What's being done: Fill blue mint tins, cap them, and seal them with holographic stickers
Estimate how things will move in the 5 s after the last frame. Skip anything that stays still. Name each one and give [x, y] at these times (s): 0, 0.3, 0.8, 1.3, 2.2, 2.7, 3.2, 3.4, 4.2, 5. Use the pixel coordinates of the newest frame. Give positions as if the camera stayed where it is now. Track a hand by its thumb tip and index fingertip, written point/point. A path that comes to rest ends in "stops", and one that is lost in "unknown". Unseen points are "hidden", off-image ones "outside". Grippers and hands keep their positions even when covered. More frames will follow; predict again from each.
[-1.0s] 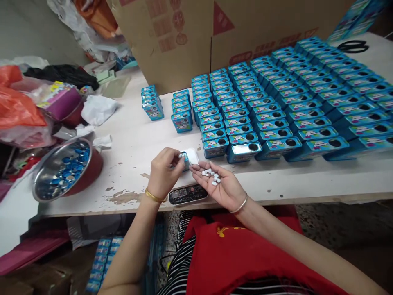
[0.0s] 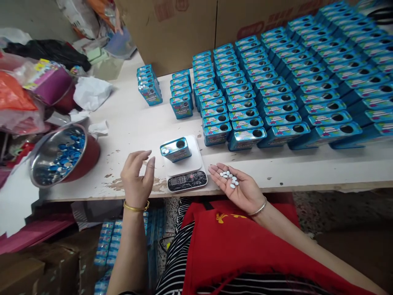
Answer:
blue mint tin: [176, 150] [176, 150] [176, 150] [176, 150] [178, 110] stops
blue mint tin: [152, 93] [152, 93] [152, 93] [152, 93] [152, 93] [144, 88] [178, 143] [183, 147] [179, 146] [179, 146]
handful of white mints: [230, 178] [224, 179] [219, 177] [214, 175] [225, 168] [226, 173] [227, 177] [228, 183] [226, 192] [206, 162]
left hand: [154, 160]/[154, 153] [177, 162]/[175, 146] [210, 175]/[214, 167] [204, 170]/[205, 170] [177, 109]/[174, 97] [145, 94]/[146, 92] [177, 146]/[172, 146] [191, 153]/[188, 145] [224, 189]/[222, 187] [186, 147]/[187, 142]
right hand: [227, 170]/[219, 163] [221, 169]/[213, 164] [216, 164]/[206, 161] [209, 162]/[201, 158] [219, 158]/[214, 157] unknown

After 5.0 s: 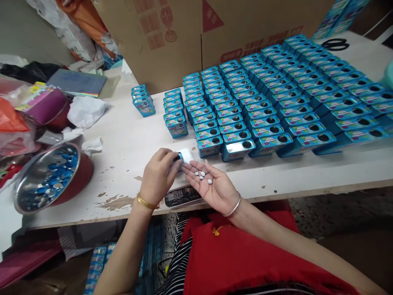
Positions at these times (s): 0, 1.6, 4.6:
left hand: [182, 163]/[183, 158] [176, 178]/[171, 159] unknown
right hand: [203, 162]/[192, 161] [213, 145]/[190, 147] [241, 101]/[238, 104]

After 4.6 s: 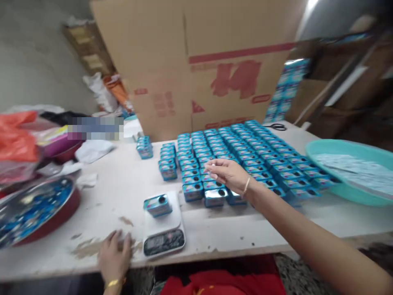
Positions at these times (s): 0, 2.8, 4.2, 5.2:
right hand: [204, 167]/[206, 167] [169, 211]/[167, 210] [152, 204]/[157, 204] [182, 221]/[185, 234]

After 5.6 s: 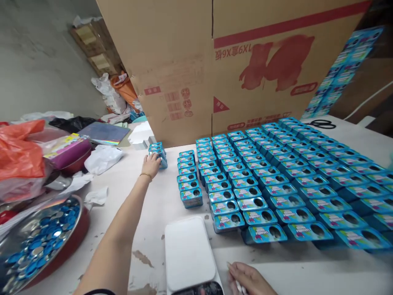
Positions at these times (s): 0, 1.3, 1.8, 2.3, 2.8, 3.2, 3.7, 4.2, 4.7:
blue mint tin: [160, 159] [191, 253] [191, 253] [191, 253] [191, 253] [191, 253] [191, 253] [191, 253] [193, 247]
handful of white mints: [239, 287] outside [242, 294] [223, 271] hidden hidden hidden outside outside
left hand: [160, 163]/[161, 162] outside outside [203, 253]/[205, 255] outside/[244, 288] outside outside [184, 283]/[181, 262] [192, 255]/[192, 235]
right hand: [228, 260]/[228, 280] outside [265, 291]/[246, 289] [239, 247]/[218, 244] [258, 265]/[230, 256] outside/[253, 294] outside outside [262, 287]/[253, 290]

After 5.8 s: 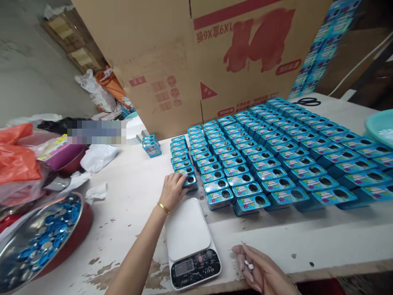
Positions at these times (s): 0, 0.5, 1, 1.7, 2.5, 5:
blue mint tin: [152, 148] [152, 148] [153, 161] [195, 227] [184, 226] [184, 226]
handful of white mints: [249, 265] [245, 261] [241, 257] [251, 272] hidden hidden
left hand: [188, 187]/[188, 176] [164, 156]/[158, 148] [152, 160]/[151, 159] [217, 253]/[212, 231] [232, 278]/[237, 272] unknown

